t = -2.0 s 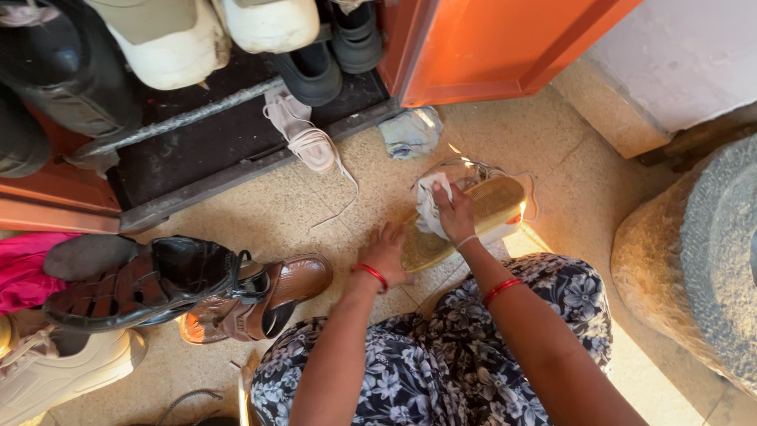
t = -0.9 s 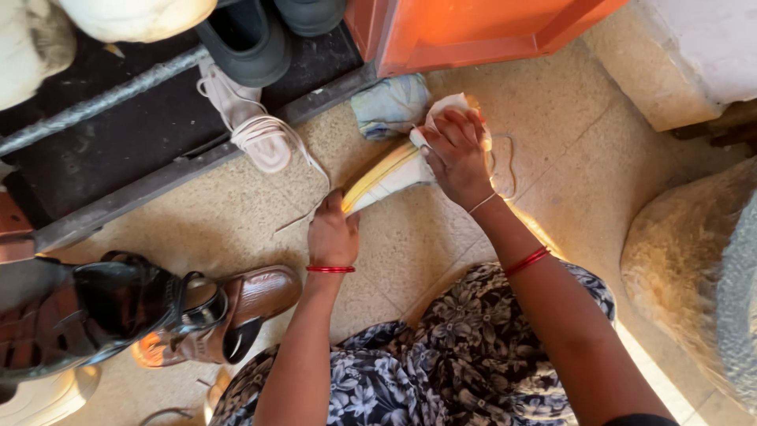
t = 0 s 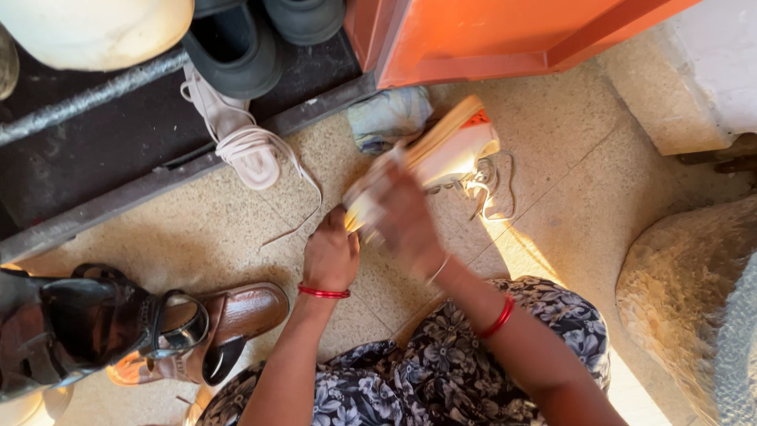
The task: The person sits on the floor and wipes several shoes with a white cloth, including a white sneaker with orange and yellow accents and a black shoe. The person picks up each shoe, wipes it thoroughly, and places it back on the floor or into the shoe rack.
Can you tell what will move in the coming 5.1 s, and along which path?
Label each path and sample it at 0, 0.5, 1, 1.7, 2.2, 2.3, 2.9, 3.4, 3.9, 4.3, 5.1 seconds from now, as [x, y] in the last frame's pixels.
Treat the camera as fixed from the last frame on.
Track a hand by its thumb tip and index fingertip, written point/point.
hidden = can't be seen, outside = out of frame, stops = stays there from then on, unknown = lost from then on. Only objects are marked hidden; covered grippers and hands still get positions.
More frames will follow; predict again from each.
white sneaker with orange heel and yellow sole: [423, 160] [414, 169] [407, 167] [372, 167] [382, 168] [384, 173] [385, 169] [393, 161] [381, 170] stops
white wiping cloth: [376, 189] [463, 144] [363, 191] [334, 241] [330, 233] [332, 235] [331, 253] [359, 197] [368, 221] [407, 168] [427, 171]
left hand: [354, 235]/[343, 211] [352, 226]/[339, 203] [329, 235]/[315, 214] [305, 209]/[298, 210] [295, 213]/[316, 204] [292, 217]/[310, 209] [306, 215]/[317, 209] [318, 218]/[332, 216] [298, 214]/[313, 210] [319, 216]/[324, 212] [325, 216]/[324, 210]
right hand: [371, 218]/[362, 200] [447, 175]/[449, 146] [378, 224]/[355, 205] [362, 251]/[344, 239] [324, 275]/[323, 256] [337, 277]/[330, 259] [332, 277]/[326, 257] [361, 225]/[353, 194] [377, 243]/[365, 229] [404, 194]/[401, 166] [428, 190]/[427, 174]

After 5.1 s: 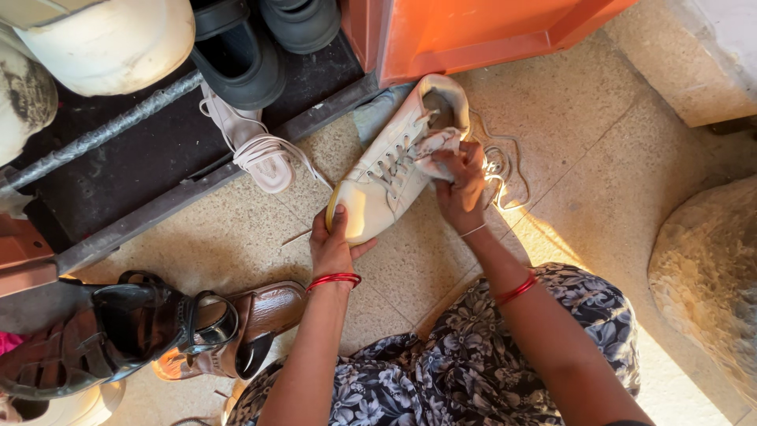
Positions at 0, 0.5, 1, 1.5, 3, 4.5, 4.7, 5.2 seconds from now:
white sneaker with orange heel and yellow sole: [396, 162] [399, 163] [413, 173] [421, 169] [431, 181] [291, 234] [284, 209] [320, 233]
white wiping cloth: [438, 156] [438, 164] [410, 167] [407, 172] [505, 121] [262, 231] [251, 261] [283, 167]
left hand: [340, 207]/[341, 202] [349, 204]/[346, 201] [360, 212]/[345, 191] [369, 220]/[347, 187] [379, 217]/[370, 186] [331, 256]/[238, 229] [277, 245]/[233, 211] [348, 259]/[260, 221]
right hand: [440, 175]/[437, 159] [444, 183]/[430, 169] [414, 185]/[407, 174] [405, 192]/[397, 177] [495, 128]/[494, 121] [278, 285]/[262, 239] [271, 299]/[257, 299] [296, 176]/[302, 162]

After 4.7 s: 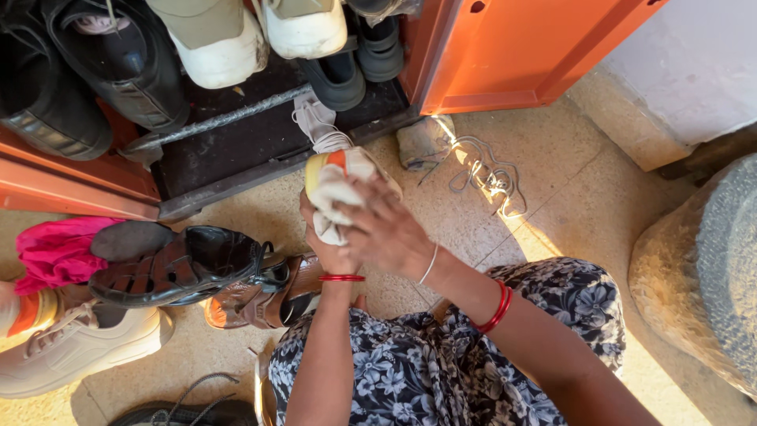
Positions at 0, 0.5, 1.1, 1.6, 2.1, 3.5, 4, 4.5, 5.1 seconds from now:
white sneaker with orange heel and yellow sole: [352, 180] [377, 199] [385, 202] [403, 175] [397, 191] [385, 179] stops
white wiping cloth: [336, 201] [357, 149] [370, 150] [359, 169] [412, 153] [396, 169] [434, 157] [377, 164] [401, 160]
left hand: [349, 200]/[311, 183] [395, 224]/[336, 185] [400, 231]/[343, 184] [400, 217]/[353, 181] [405, 227]/[344, 173] [377, 184]/[324, 175] [384, 187]/[322, 166] [375, 183]/[327, 165] [382, 183]/[338, 160]
right hand: [342, 237]/[339, 226] [368, 154]/[368, 150] [384, 154]/[382, 157] [360, 199]/[355, 173] [418, 165]/[414, 161] [397, 172]/[394, 152] [434, 152]/[437, 136] [379, 183]/[375, 162] [408, 172]/[396, 152]

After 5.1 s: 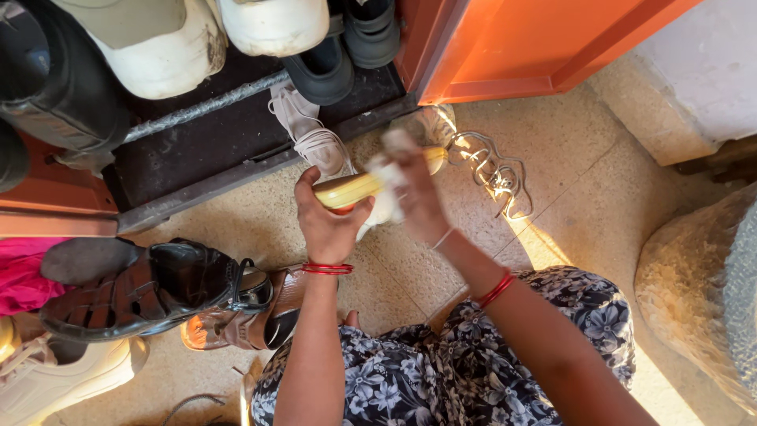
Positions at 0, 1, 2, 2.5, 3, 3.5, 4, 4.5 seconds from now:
white sneaker with orange heel and yellow sole: [376, 189] [424, 179] [422, 174] [410, 186] [413, 192] [401, 214] [379, 199] [358, 200]
white wiping cloth: [390, 172] [398, 198] [430, 111] [429, 202] [406, 209] [383, 216] [374, 220] [422, 230]
left hand: [369, 199]/[316, 171] [390, 239]/[368, 192] [389, 221]/[398, 209] [379, 219]/[390, 206] [369, 215]/[379, 194] [359, 221]/[365, 207] [315, 219]/[331, 198] [293, 218]/[310, 199]
right hand: [399, 187]/[385, 162] [402, 235]/[399, 210] [428, 138]/[447, 109] [405, 235]/[422, 225] [397, 296]/[399, 245] [379, 244]/[388, 213] [350, 261]/[376, 237] [408, 234]/[424, 218]

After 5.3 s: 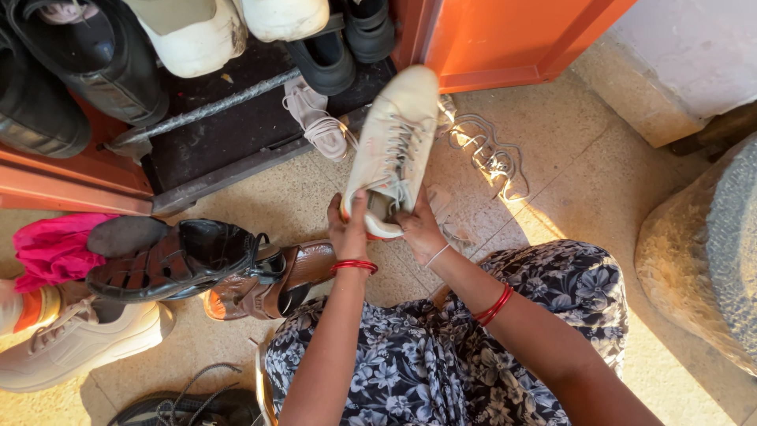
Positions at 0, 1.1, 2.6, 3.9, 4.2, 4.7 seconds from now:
white sneaker with orange heel and yellow sole: [394, 148] [147, 142] [112, 131] stops
white sneaker with orange heel and yellow sole: [21, 308] [21, 308] [21, 308] [21, 308] outside outside
left hand: [360, 194]/[339, 194] [166, 184]/[177, 180] [125, 259]/[129, 240] [2, 300]/outside [2, 288]/outside outside
right hand: [397, 218]/[406, 172] [212, 187]/[195, 166] [158, 250]/[153, 238] [96, 321]/[23, 309] [97, 317]/[37, 304] [113, 319]/[64, 294]

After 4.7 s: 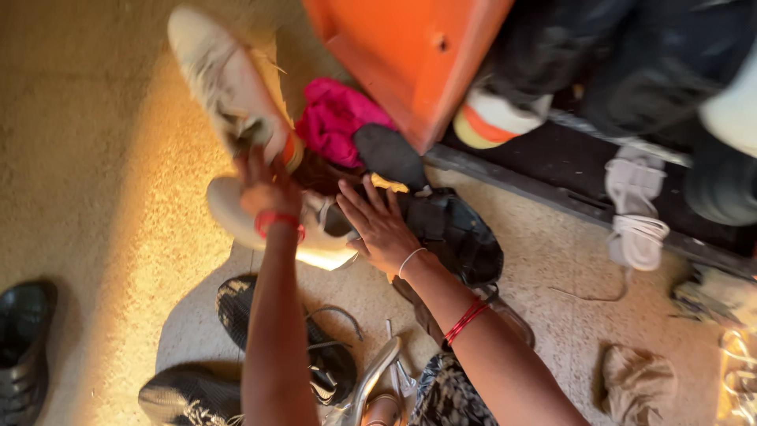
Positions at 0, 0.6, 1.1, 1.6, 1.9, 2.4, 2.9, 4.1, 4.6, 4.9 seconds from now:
white sneaker with orange heel and yellow sole: [231, 92] [371, 181] [605, 263] outside outside [629, 286] [618, 285] [663, 314] [667, 336] [676, 332]
white wiping cloth: [639, 385] [639, 385] [639, 385] [639, 385] [639, 385] [639, 385] [624, 401] outside outside outside
left hand: [276, 153]/[260, 140] [401, 280]/[396, 259] outside outside outside [684, 343]/[668, 310] [668, 333]/[664, 294] [696, 347]/[691, 320] [703, 365]/[707, 339] [700, 362]/[707, 330]
right hand: [350, 244]/[345, 195] [436, 257]/[458, 221] [651, 315]/[635, 291] outside outside [695, 384]/[733, 380] [621, 418]/[615, 393] outside outside outside

